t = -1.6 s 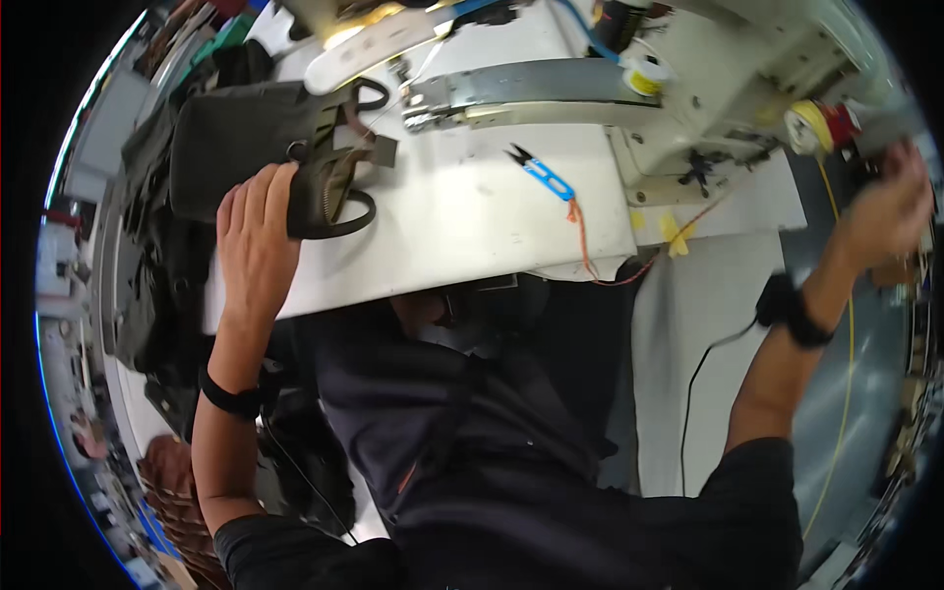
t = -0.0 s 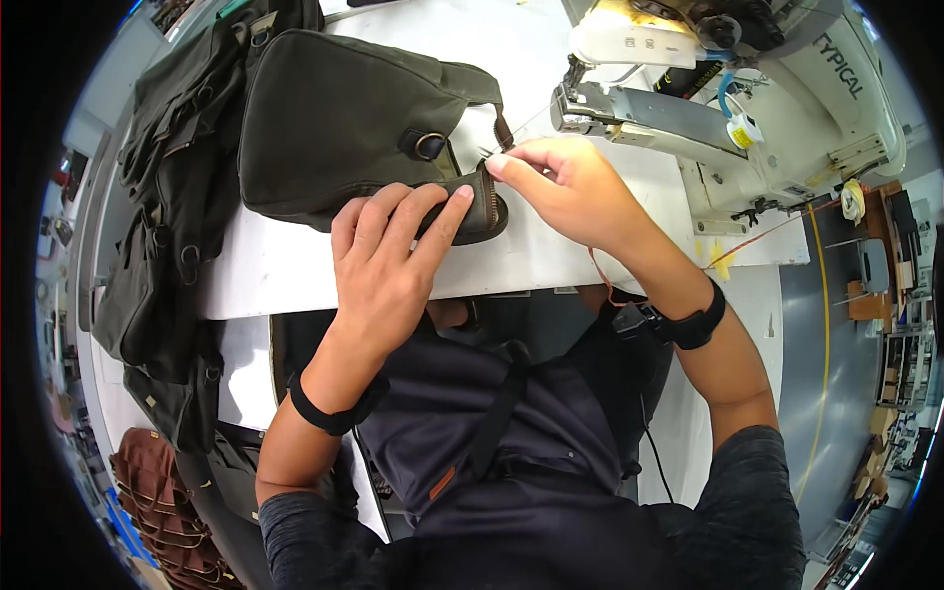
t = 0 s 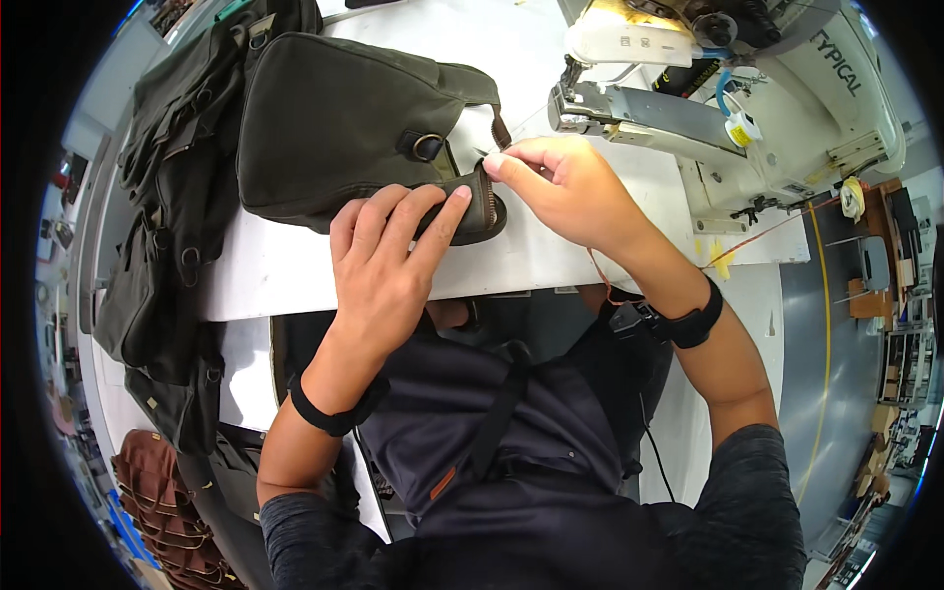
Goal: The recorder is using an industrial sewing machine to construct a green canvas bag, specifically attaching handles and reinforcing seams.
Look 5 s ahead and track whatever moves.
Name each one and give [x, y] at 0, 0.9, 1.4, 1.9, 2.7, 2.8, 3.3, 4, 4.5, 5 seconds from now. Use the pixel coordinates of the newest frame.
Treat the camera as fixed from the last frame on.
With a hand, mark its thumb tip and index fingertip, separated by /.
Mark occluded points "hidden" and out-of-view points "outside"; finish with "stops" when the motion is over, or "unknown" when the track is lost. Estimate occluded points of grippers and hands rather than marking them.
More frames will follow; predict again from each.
olive green canvas bag: [361, 137] [303, 102] [339, 133] [341, 134] [332, 135] [329, 134] [326, 169] [329, 177] [330, 182] [359, 190]
blue thread snips: [493, 158] [642, 190] [633, 199] stops
left hand: [421, 237]/[461, 196] [337, 162]/[334, 109] [195, 285]/[216, 201] [231, 104]/[233, 89] [177, 134]/[202, 83] [167, 171]/[197, 107] [257, 320]/[236, 294] [263, 327]/[242, 307] [263, 331]/[247, 314] [385, 351]/[360, 328]
right hand: [498, 165]/[501, 177] [625, 187]/[630, 184] [616, 196]/[625, 189] stops

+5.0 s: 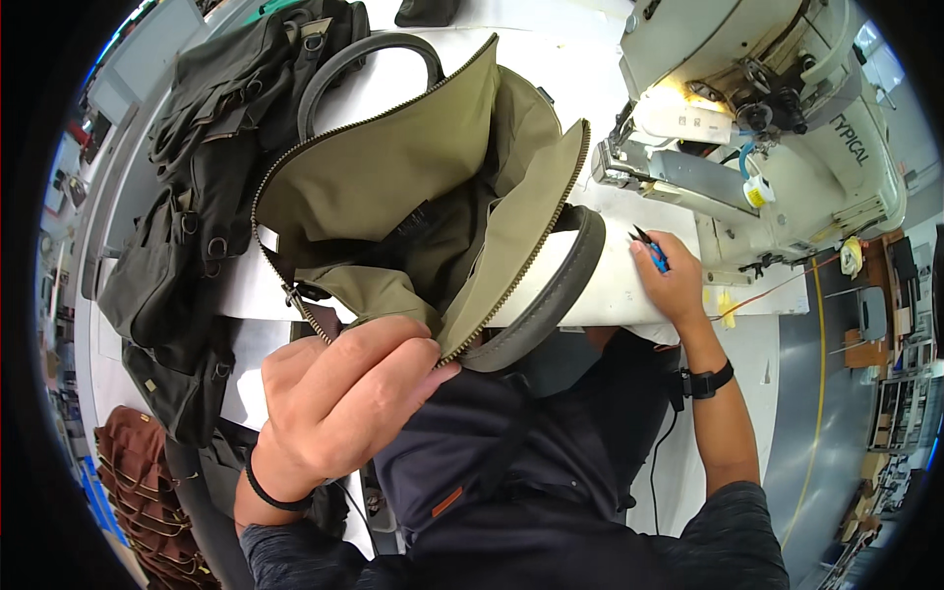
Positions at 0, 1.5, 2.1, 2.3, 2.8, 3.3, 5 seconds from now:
olive green canvas bag: [420, 214] [440, 201] [520, 3] outside outside stops
blue thread snips: [653, 251] [653, 253] [656, 268] [658, 284] [663, 266] [644, 251] [671, 241]
olive green canvas bag: [221, 96] [221, 96] [221, 96] [221, 96] [221, 96] [224, 94] [473, 319]
left hand: [429, 370]/[420, 346] [354, 279]/[331, 276] outside outside outside [193, 131]/[172, 153] unknown
right hand: [638, 247]/[648, 238] [638, 247]/[648, 239] [639, 260]/[645, 249] [639, 273]/[647, 270] [644, 259]/[648, 248] [635, 247]/[643, 238] [492, 237]/[495, 223]

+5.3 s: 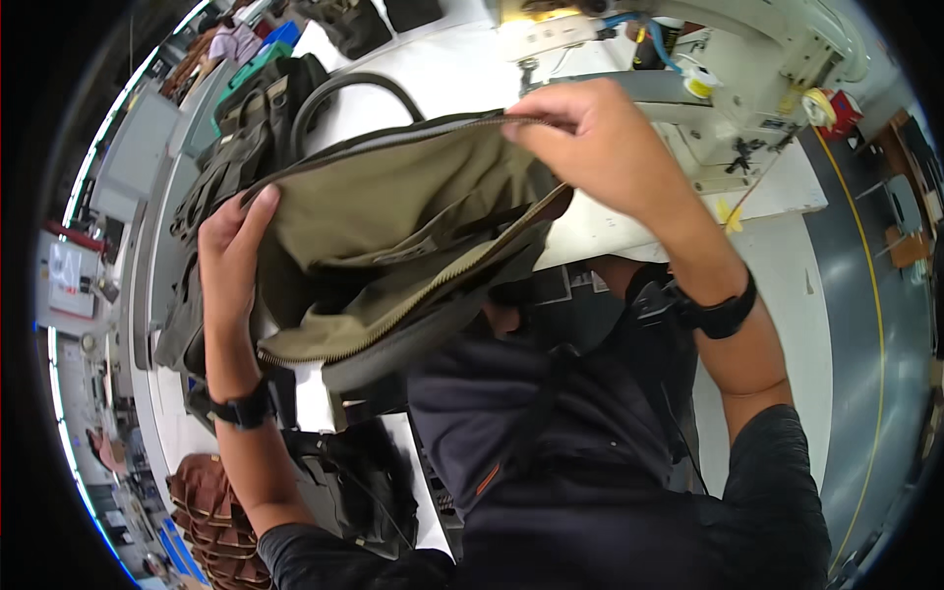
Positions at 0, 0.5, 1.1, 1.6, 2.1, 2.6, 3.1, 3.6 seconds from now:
olive green canvas bag: [406, 243] [405, 220] [400, 220] [408, 223] [411, 220] [423, 228] [428, 229] [438, 226]
left hand: [265, 198]/[277, 198] [270, 191]/[281, 177] [274, 209]/[280, 177] [259, 209]/[278, 195] [306, 175]/[300, 120] [452, 122]/[461, 106] [474, 142]/[501, 121] [461, 153]/[490, 129]
right hand: [512, 129]/[508, 123] [496, 122]/[511, 136] [506, 107]/[513, 123] [498, 113]/[512, 127] [505, 138]/[516, 140] [516, 142]/[528, 135] [503, 144]/[482, 127] [502, 153]/[494, 144]

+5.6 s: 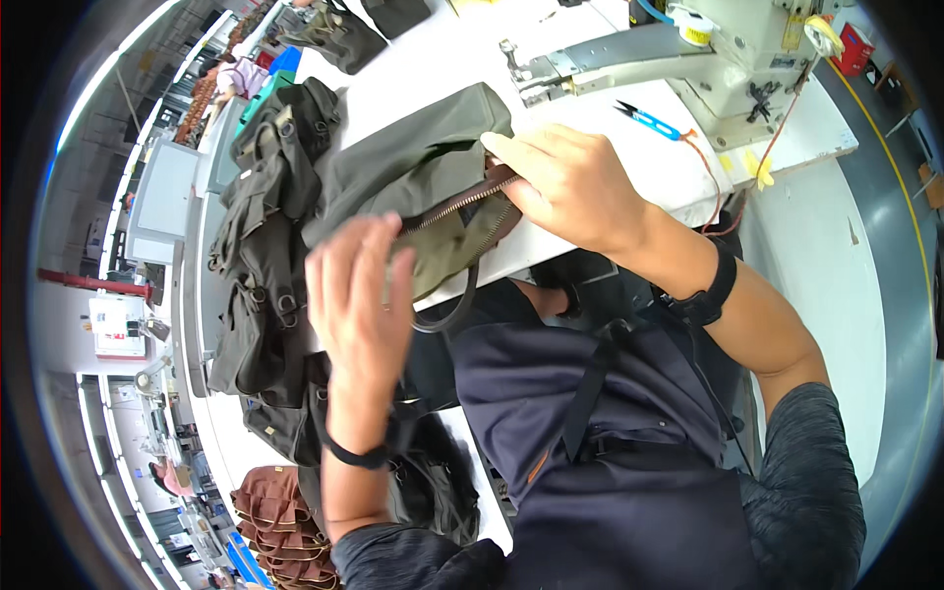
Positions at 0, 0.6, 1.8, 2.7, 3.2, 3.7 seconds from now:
olive green canvas bag: [417, 184] [437, 202] [454, 216] [448, 216] [445, 223] [438, 208]
left hand: [388, 248]/[386, 215] [464, 228]/[502, 245] [505, 234]/[542, 229] [492, 256]/[504, 251] [494, 260]/[505, 268] [436, 251]/[468, 209]
right hand: [508, 178]/[485, 138] [544, 228]/[528, 194] [556, 242]/[545, 255] [549, 266]/[544, 248] [542, 250]/[536, 264] [529, 258]/[521, 265]

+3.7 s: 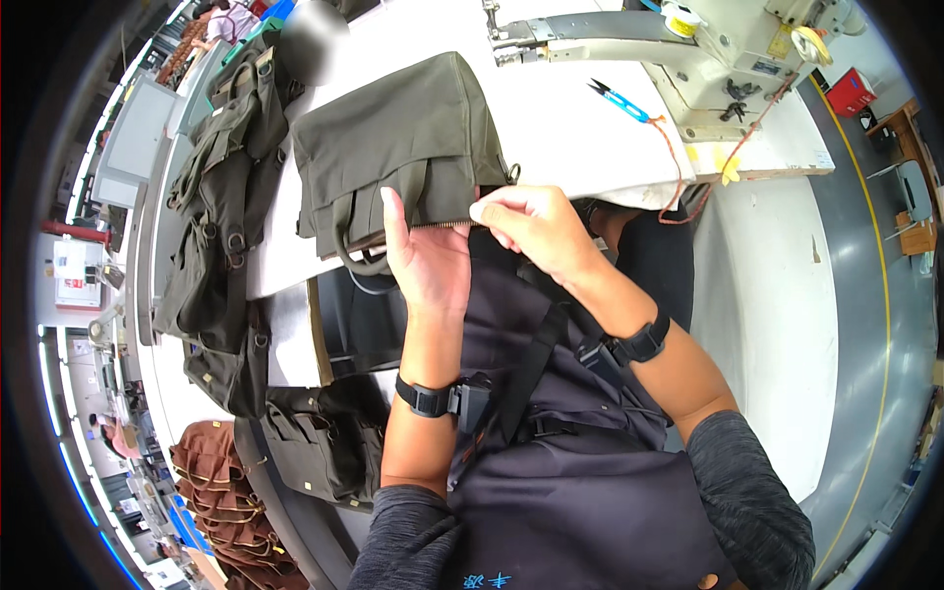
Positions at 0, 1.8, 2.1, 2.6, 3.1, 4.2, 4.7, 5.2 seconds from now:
olive green canvas bag: [395, 152] [465, 53] [460, 65] [462, 54] [394, 49] [407, 56] stops
left hand: [386, 192]/[425, 158] outside outside outside [419, 17]/[439, 4] [452, 26]/[477, 13] [467, 33]/[484, 32] [474, 48]/[490, 52]
right hand: [478, 212]/[470, 220] [493, 13]/[499, 7] [504, 23]/[517, 20] [517, 9]/[523, 7] [524, 18]/[523, 23] [537, 29]/[549, 28] [508, 14]/[527, 22] [511, 11]/[530, 19]

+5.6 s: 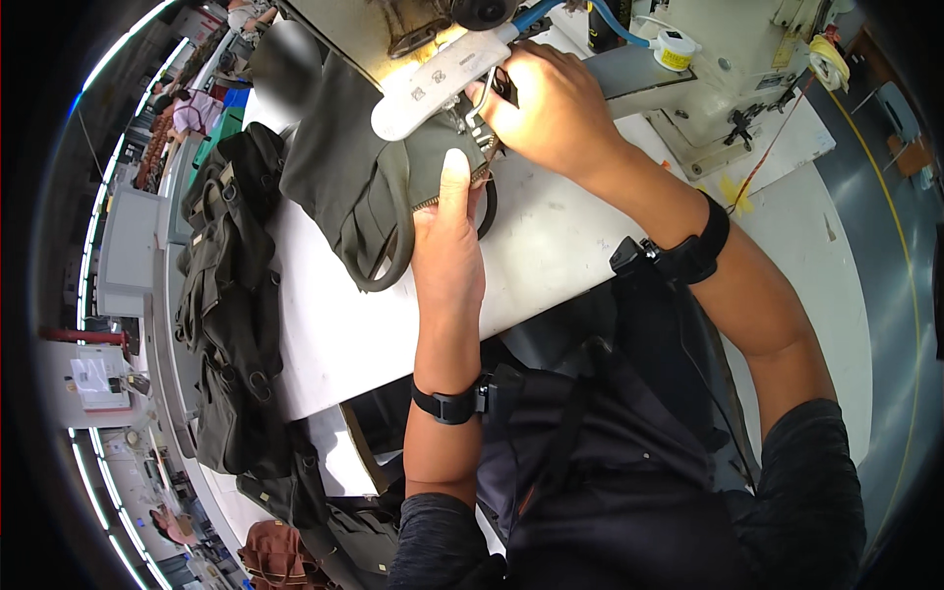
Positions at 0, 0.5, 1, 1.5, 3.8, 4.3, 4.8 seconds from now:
olive green canvas bag: [369, 177] [368, 177] [361, 166] [358, 158] [355, 163] [377, 176] [367, 180]
left hand: [452, 153]/[470, 143] [456, 152]/[474, 149] [476, 190]/[448, 183] [453, 179]/[449, 183] [451, 191]/[466, 148] [428, 199]/[458, 154] [442, 189]/[464, 148]
right hand: [469, 87]/[503, 83] [469, 89]/[505, 87] [476, 91]/[484, 80] [465, 90]/[498, 82] unknown

